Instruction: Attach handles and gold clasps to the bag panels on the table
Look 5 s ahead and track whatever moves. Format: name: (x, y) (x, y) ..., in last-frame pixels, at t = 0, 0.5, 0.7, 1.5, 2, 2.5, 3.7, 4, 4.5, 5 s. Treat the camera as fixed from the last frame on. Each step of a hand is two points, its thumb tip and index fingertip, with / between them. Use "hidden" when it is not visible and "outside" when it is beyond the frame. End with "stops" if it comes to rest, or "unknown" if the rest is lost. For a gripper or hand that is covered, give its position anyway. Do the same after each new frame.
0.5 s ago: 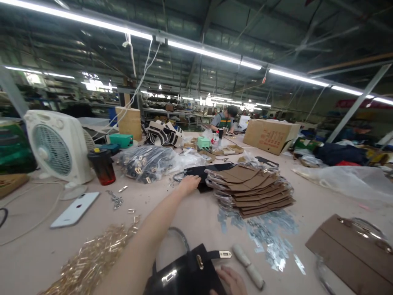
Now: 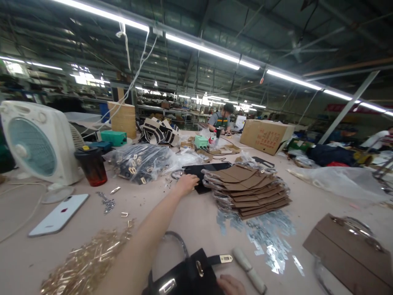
left hand: (199, 186)/(200, 181) (196, 199)/(200, 186) (190, 198)/(191, 184) outside outside outside outside outside outside outside

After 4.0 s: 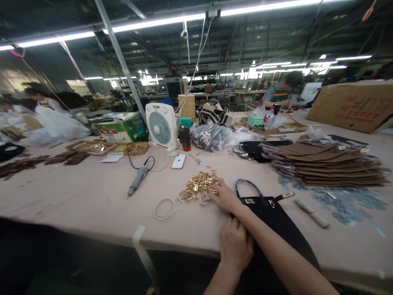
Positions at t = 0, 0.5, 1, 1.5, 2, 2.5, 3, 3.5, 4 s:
black bag panel with handle and tan backing: (276, 229) (272, 228) (273, 228) (273, 230) (276, 240) stops
small gold clasp: hidden hidden hidden hidden (196, 198) (177, 208) (179, 212) hidden hidden
left hand: (247, 232)/(248, 225) (251, 234)/(248, 235) (253, 237)/(249, 231) (255, 240)/(250, 236) (231, 241)/(233, 233) (169, 222)/(170, 210) (175, 215)/(179, 214) (177, 215)/(179, 214) (177, 215)/(179, 217)
right hand: (210, 193)/(209, 188) (214, 172)/(211, 168) (198, 189)/(192, 190) (198, 188)/(197, 186) (199, 199)/(196, 199) (179, 216)/(176, 211) (179, 215)/(178, 215) (179, 214)/(180, 213) (177, 223)/(174, 223)

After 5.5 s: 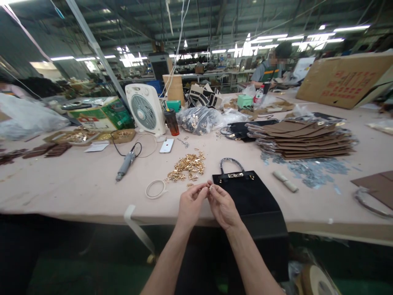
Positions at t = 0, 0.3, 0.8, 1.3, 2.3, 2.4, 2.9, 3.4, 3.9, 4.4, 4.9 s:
black bag panel with handle and tan backing: (253, 209) (253, 209) (253, 209) (253, 209) (253, 209) (253, 209) (253, 209) (244, 207) (245, 210) stops
small gold clasp: (209, 186) (211, 188) (218, 196) (228, 199) (232, 205) (234, 204) (257, 224) (268, 190) (249, 186) (247, 172) (242, 175)
left hand: (208, 188)/(208, 183) (210, 190)/(209, 184) (217, 196)/(216, 192) (233, 207)/(225, 192) (229, 208)/(236, 197) (230, 208)/(237, 199) (251, 228)/(267, 223) (231, 183)/(222, 170) (227, 170)/(224, 171) (226, 177)/(232, 177) (224, 177)/(235, 178)
right hand: (212, 188)/(210, 184) (213, 190)/(213, 183) (219, 200)/(217, 194) unknown

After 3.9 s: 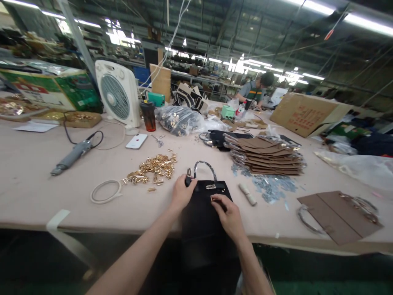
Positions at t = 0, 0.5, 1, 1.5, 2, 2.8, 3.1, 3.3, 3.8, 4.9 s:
small gold clasp: (212, 198) (213, 184) (209, 186) (208, 185) (211, 186) (211, 187) (210, 191) (205, 194) (210, 186) (204, 184)
left hand: (195, 179)/(193, 179) (192, 187)/(199, 186) (190, 186)/(201, 188) (188, 184)/(188, 179) (206, 193)/(210, 187) (207, 190)/(208, 189) (186, 184)/(187, 180) (182, 181)/(186, 182) unknown
right hand: (215, 202)/(212, 198) (214, 187)/(213, 182) (211, 188)/(209, 185) (211, 188)/(209, 184) (212, 188)/(210, 183) (211, 189)/(210, 185) (211, 194)/(210, 190) (207, 196)/(203, 192) (212, 188)/(209, 184) (207, 188)/(200, 183)

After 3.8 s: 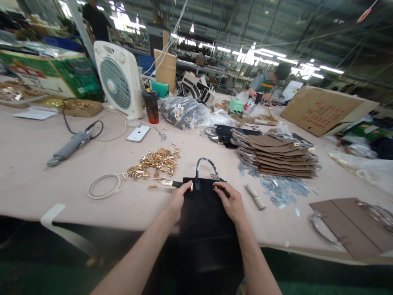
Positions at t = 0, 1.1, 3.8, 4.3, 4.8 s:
black bag panel with handle and tan backing: (208, 225) (206, 221) (325, 294) (231, 234) (225, 256)
right hand: (217, 189)/(214, 185) (212, 188)/(205, 183) outside/(356, 245) (255, 217)/(252, 214) (235, 200)/(240, 187)

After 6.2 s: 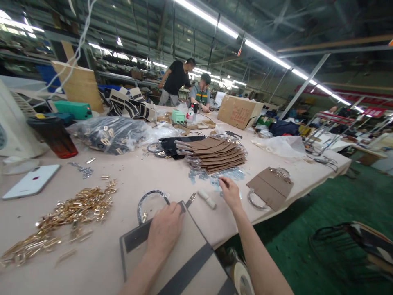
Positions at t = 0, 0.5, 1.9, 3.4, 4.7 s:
black bag panel with handle and tan backing: (181, 258) (178, 258) (180, 271) (179, 275) (180, 258)
left hand: (182, 213)/(181, 215) (181, 214)/(180, 215) (179, 221)/(175, 205) (175, 229)/(172, 209) (159, 228)/(155, 218)
right hand: (220, 181)/(217, 179) (212, 183)/(210, 181) (178, 205)/(178, 208) (217, 194)/(217, 195) (213, 182)/(214, 182)

